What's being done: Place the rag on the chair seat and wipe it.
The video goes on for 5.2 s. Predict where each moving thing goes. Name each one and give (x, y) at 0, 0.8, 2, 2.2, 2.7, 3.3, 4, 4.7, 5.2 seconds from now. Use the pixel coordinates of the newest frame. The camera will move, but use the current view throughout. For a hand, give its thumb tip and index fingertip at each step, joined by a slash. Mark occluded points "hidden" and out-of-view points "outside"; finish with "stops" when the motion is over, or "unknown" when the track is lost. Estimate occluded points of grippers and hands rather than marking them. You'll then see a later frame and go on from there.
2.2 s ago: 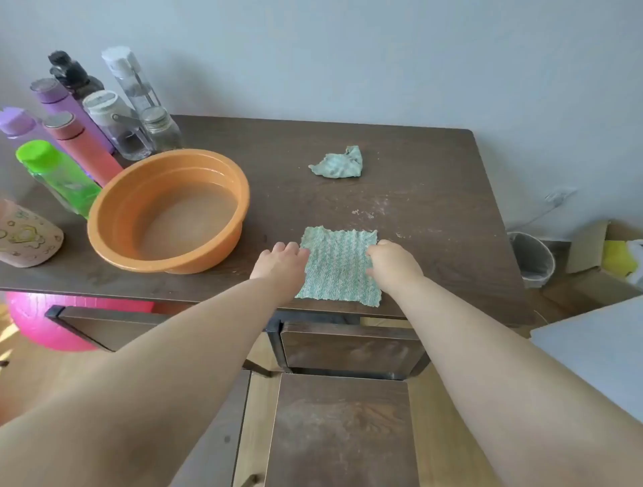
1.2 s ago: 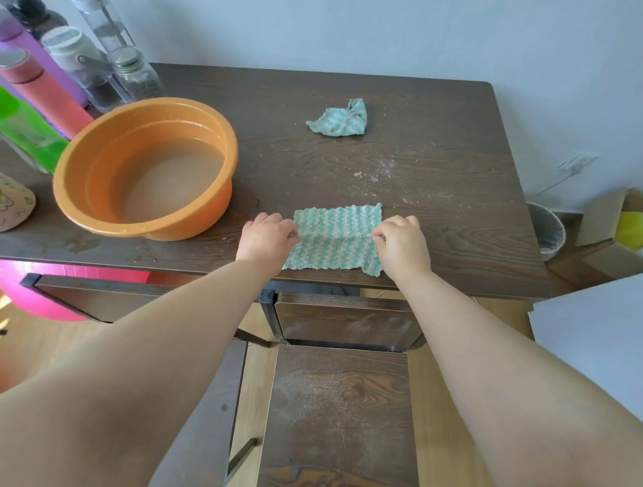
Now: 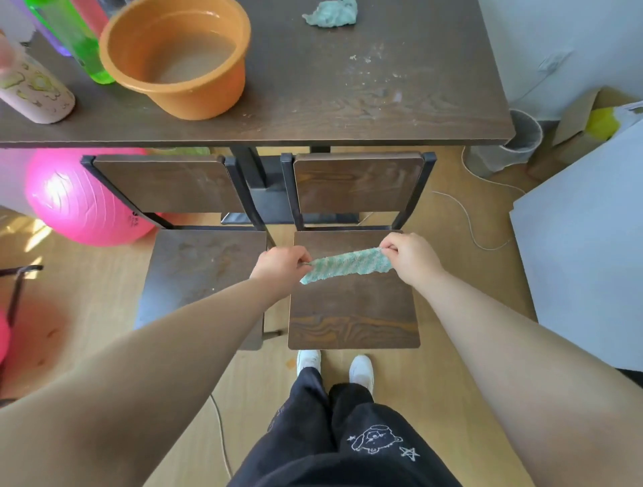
green and white striped rag: (347, 264) (361, 306) (356, 283) (354, 284) (342, 281) (333, 282) (298, 238) (296, 271) (298, 328)
left hand: (307, 264)/(306, 267) (331, 302)/(329, 303) (330, 285)/(322, 271) (326, 292)/(319, 273) (317, 290)/(306, 270) (305, 292)/(294, 272) (287, 272)/(275, 254) (282, 294)/(273, 277) (281, 322)/(272, 304)
right hand: (389, 247)/(382, 252) (392, 299)/(386, 302) (381, 280)/(388, 280) (378, 283)/(385, 284) (354, 278)/(357, 275) (331, 284)/(336, 273) (300, 233)/(301, 229) (301, 271)/(296, 264) (301, 332)/(299, 327)

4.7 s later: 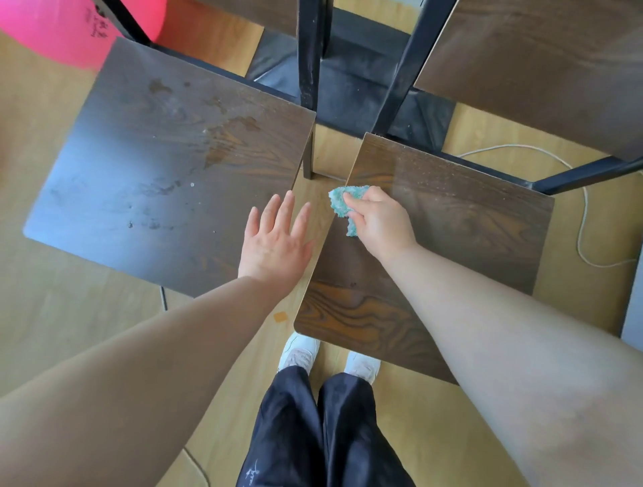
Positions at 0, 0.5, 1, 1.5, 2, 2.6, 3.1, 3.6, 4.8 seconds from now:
green and white striped rag: (346, 204) (319, 303) (325, 349) (420, 169) (390, 150) (371, 208) (354, 282) (340, 330) (450, 170)
left hand: (311, 237)/(303, 201) (294, 285)/(288, 248) (292, 303)/(285, 268) (346, 202)/(339, 165) (349, 197)/(342, 164) (338, 238)/(330, 203) (314, 303)/(310, 269) (307, 315)/(303, 280) (374, 215)/(368, 181)
right hand: (356, 207)/(350, 193) (322, 311)/(320, 300) (335, 363)/(320, 343) (430, 170)/(431, 152) (392, 150)/(399, 132) (377, 215)/(368, 196) (359, 293)/(349, 273) (341, 343)/(331, 323) (454, 173)/(461, 156)

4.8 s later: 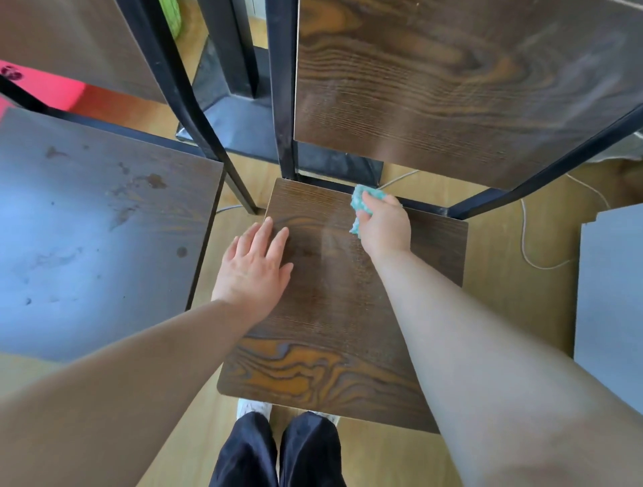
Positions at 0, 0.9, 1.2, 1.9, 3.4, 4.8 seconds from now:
green and white striped rag: (363, 205) (297, 341) (285, 377) (374, 276) (344, 304) (442, 262)
left hand: (288, 260)/(280, 226) (260, 362)/(253, 325) (250, 391)/(245, 350) (294, 300)/(288, 261) (299, 328)/(297, 290) (362, 287)/(362, 247)
right hand: (366, 208)/(372, 190) (298, 353)/(292, 334) (281, 391)/(278, 376) (382, 280)/(380, 260) (347, 313)/(339, 294) (453, 262)/(450, 244)

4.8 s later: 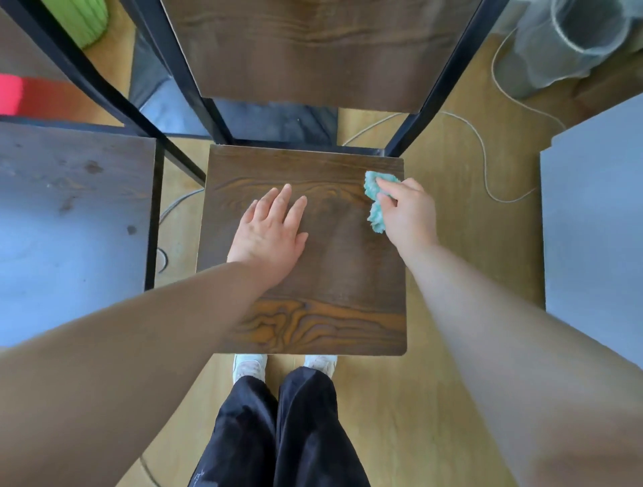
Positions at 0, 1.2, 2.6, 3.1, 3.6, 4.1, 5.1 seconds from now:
green and white striped rag: (377, 196) (336, 243) (403, 165) (388, 170) (386, 236) (334, 304) (376, 228)
left hand: (301, 229)/(297, 193) (295, 252)/(291, 217) (311, 236)/(305, 202) (336, 225)/(328, 193) (334, 264)/(328, 228) (277, 318)/(277, 281) (313, 252)/(308, 217)
right hand: (385, 193)/(382, 178) (340, 248)/(333, 232) (410, 165)/(404, 153) (395, 172)/(389, 157) (394, 244)/(385, 230) (338, 313)/(335, 294) (375, 225)/(375, 217)

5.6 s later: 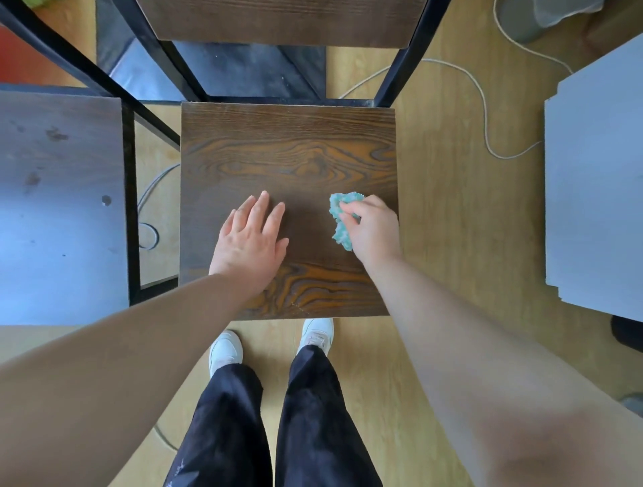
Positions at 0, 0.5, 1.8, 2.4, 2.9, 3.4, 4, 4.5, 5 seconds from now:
green and white striped rag: (344, 216) (282, 299) (357, 299) (239, 304) (170, 316) (276, 282) (387, 270) (350, 266) (238, 281)
left hand: (282, 237)/(274, 201) (245, 291)/(242, 255) (287, 296)/(290, 261) (189, 303)/(185, 268) (130, 307)/(123, 270) (187, 291)/(185, 252) (301, 266)/(301, 227) (251, 276)/(248, 240) (150, 308)/(142, 271)
right hand: (345, 214)/(343, 205) (284, 303)/(282, 292) (361, 300)/(364, 281) (241, 306)/(240, 285) (171, 314)/(168, 299) (283, 279)/(283, 263) (393, 267)/(394, 252) (354, 263)/(356, 245) (240, 279)/(240, 260)

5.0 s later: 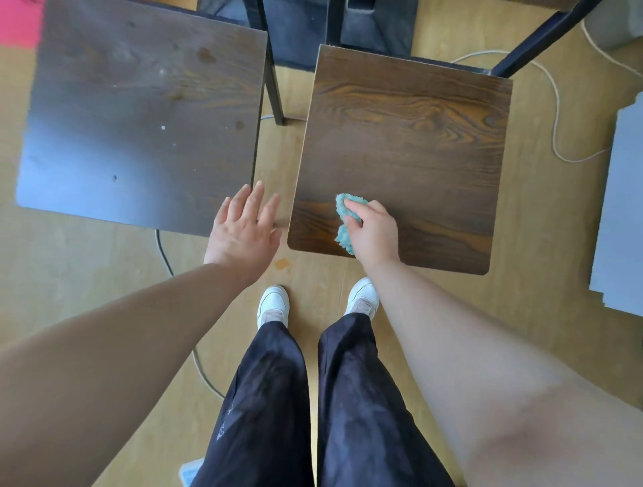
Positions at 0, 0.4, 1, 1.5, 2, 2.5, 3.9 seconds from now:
green and white striped rag: (347, 218) (295, 236) (420, 244) (489, 263) (429, 244) (319, 231) (413, 173)
left hand: (276, 225)/(271, 191) (253, 243)/(245, 206) (352, 235)/(354, 201) (407, 227)/(412, 196) (355, 210)/(358, 175) (250, 226)/(247, 190) (395, 158)/(384, 135)
right hand: (351, 215)/(350, 199) (296, 237)/(293, 223) (430, 243)/(427, 225) (499, 264)/(497, 248) (434, 245)/(434, 228) (322, 235)/(321, 216) (429, 163)/(424, 153)

